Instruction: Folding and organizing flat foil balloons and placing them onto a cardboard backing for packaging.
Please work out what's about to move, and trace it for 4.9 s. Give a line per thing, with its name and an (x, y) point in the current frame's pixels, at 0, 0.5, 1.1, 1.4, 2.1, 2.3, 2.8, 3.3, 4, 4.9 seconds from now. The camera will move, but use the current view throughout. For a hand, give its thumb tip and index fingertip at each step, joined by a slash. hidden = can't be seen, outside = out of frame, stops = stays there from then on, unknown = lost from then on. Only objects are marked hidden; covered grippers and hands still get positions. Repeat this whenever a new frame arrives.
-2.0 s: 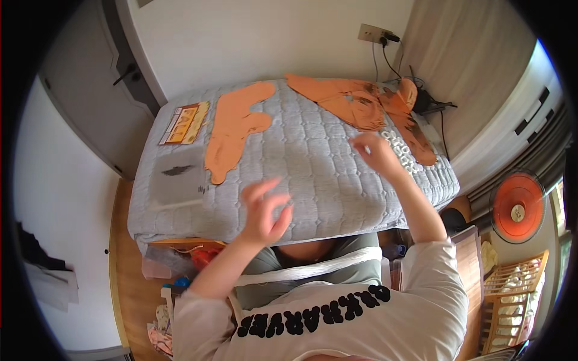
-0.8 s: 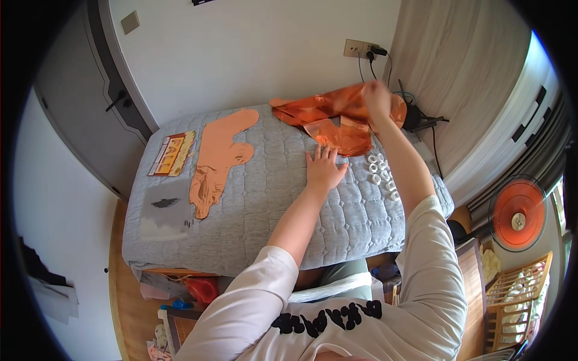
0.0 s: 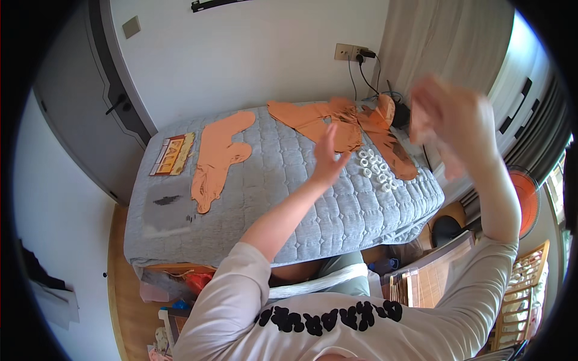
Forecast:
copper foil letter A balloon: (426, 131) (335, 277) (293, 252) (304, 240) (291, 211) (295, 203) (258, 218) stops
left hand: (353, 156)/(332, 125) (355, 257)/(363, 247) (282, 231)/(284, 213) (277, 232)/(265, 219) (271, 210)/(264, 185) (275, 204)/(267, 177) (207, 180)/(203, 169) (215, 207)/(196, 198) (212, 204)/(204, 201) (218, 204)/(209, 197)
right hand: (428, 98)/(421, 89) (339, 265)/(327, 239) (330, 241)/(330, 243) (328, 211)/(332, 219) (328, 215)/(320, 193) (338, 232)/(327, 208) (336, 202)/(330, 182) (208, 199)/(209, 188) (205, 194)/(211, 190) (212, 178)/(215, 176)

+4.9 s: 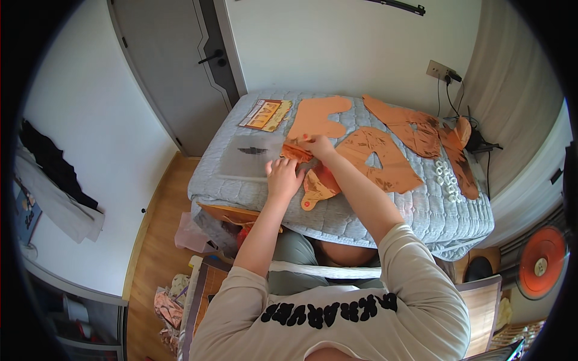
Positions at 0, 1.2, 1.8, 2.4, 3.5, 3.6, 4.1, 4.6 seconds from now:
copper foil letter F balloon: (312, 125) (372, 155) (380, 172) (377, 176) (381, 179) (379, 180) (385, 180) (379, 174)
left hand: (302, 169)/(295, 160) (334, 206)/(334, 190) (377, 181)/(367, 171) (369, 188)/(370, 170) unknown
right hand: (302, 144)/(304, 144) (387, 205)/(382, 196) (393, 196)/(389, 192) (420, 207)/(414, 190) (398, 210)/(394, 187) (396, 212)/(388, 194) (399, 216)/(401, 204) (391, 201)/(395, 187)

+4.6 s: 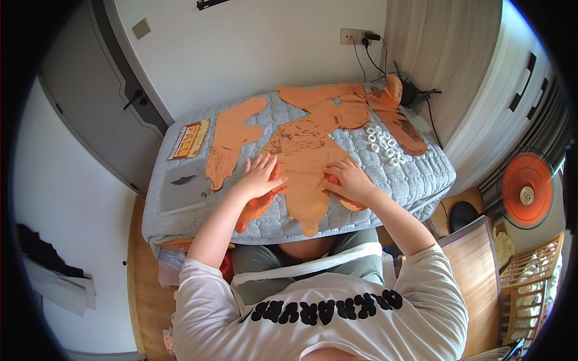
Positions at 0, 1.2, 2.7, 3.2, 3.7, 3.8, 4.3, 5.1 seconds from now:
left hand: (286, 181)/(275, 154) (282, 187)/(268, 161) (291, 183)/(282, 157) (292, 185)/(282, 158) (294, 192)/(287, 161) (297, 198)/(292, 165) (302, 214)/(305, 186) (304, 218)/(308, 192)
right hand: (325, 186)/(326, 170) (305, 212)/(310, 176) (321, 180)/(326, 161) (321, 179)/(326, 161) (321, 186)/(325, 162) (321, 187)/(325, 163) (321, 187)/(325, 163) (369, 160)/(369, 152)

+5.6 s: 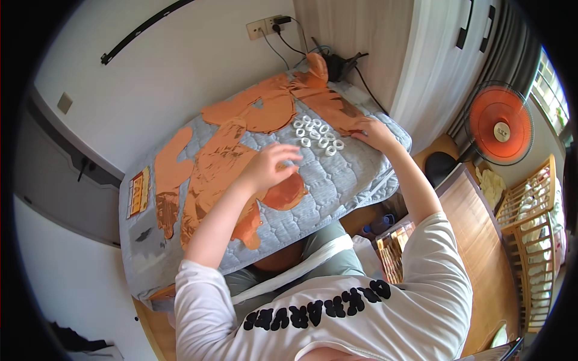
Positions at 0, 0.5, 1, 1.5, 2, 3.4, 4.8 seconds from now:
copper foil letter L balloon: (330, 104) (327, 99) (327, 98) (325, 97) (326, 98) (327, 101) (330, 21)
left hand: (294, 168)/(299, 158) (341, 131)/(338, 125) (341, 125)/(338, 122) (343, 124)/(338, 120) (345, 126)/(339, 121) (341, 126)/(337, 124) (345, 125)/(331, 123)
right hand: (354, 135)/(353, 129) (350, 126)/(353, 125) (353, 121)/(350, 120) (349, 123)/(350, 123) (348, 120)/(349, 121) (349, 117)/(345, 116) (370, 17)/(368, 8)

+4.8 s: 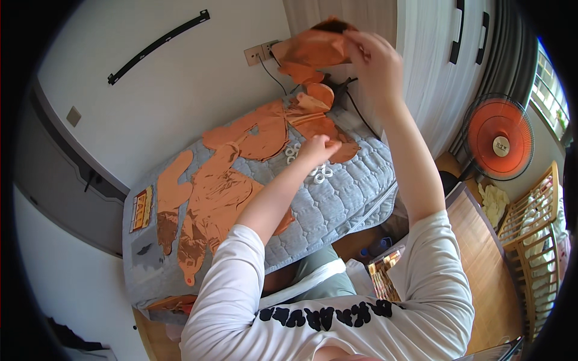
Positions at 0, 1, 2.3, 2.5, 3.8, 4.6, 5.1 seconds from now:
copper foil letter L balloon: (314, 50) (219, 239) (222, 207) (219, 210) (214, 213) stops
left hand: (338, 151)/(326, 148) (219, 238)/(224, 236) (225, 209)/(211, 188) (216, 208)/(202, 187) (200, 208)/(197, 193) (203, 206)/(203, 195) (219, 217)/(209, 190)
right hand: (350, 44)/(348, 34) (262, 168)/(256, 167) (252, 195)/(247, 187) (251, 196)/(247, 189) (261, 200)/(257, 195) stops

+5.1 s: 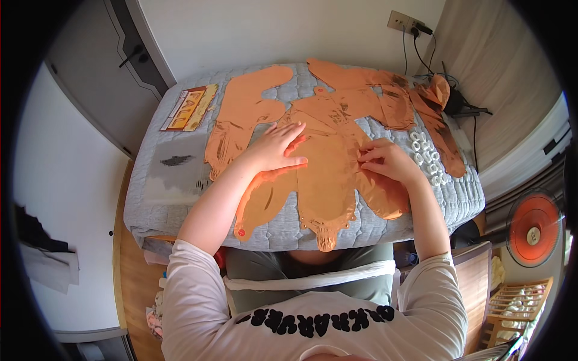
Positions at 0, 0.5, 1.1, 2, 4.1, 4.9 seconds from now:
right hand: (368, 166)/(363, 159) (367, 166)/(362, 158) (365, 96)/(377, 90) (346, 85)/(364, 70) (326, 103)/(325, 99) (385, 173)/(402, 163)

